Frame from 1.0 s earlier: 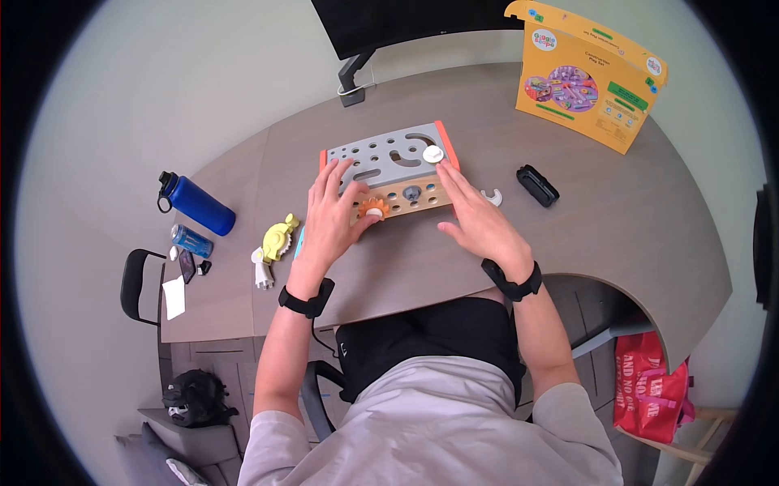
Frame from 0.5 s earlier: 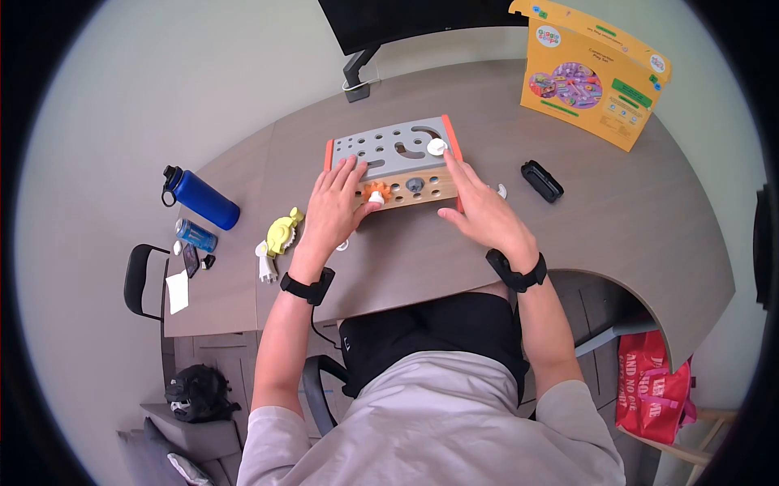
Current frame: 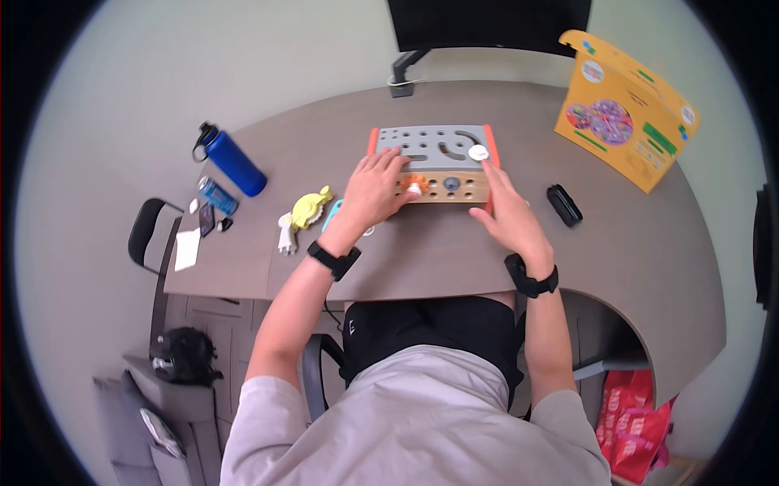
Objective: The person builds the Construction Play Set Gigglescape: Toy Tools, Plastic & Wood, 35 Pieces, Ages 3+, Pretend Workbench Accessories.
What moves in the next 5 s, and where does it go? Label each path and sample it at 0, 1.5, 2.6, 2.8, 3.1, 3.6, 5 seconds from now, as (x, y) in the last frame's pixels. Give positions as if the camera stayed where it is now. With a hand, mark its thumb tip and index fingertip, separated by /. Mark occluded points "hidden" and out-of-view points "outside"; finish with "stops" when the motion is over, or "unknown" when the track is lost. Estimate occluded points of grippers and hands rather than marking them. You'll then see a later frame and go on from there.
yellow toy circular saw with gray arm: (306, 213) (279, 184) (374, 118) stops
gray toy wrench: (528, 231) (528, 231) (528, 231) (528, 231) (528, 231) (512, 221) (481, 252)
small gray toy nut: (369, 231) (369, 231) (369, 231) (369, 231) (369, 231) (369, 231) (412, 235)
left hand: (412, 188)/(403, 154) (288, 206)/(288, 213) (384, 131)/(387, 120) (369, 130)/(368, 115) (345, 162)/(348, 153) (322, 204)/(320, 201) (405, 240)/(410, 219)
right hand: (475, 207)/(486, 158) (483, 211)/(489, 157) (500, 196)/(505, 156) (539, 177)/(541, 155) (533, 204)/(538, 196) (518, 221)/(525, 212) (480, 259)/(489, 251)

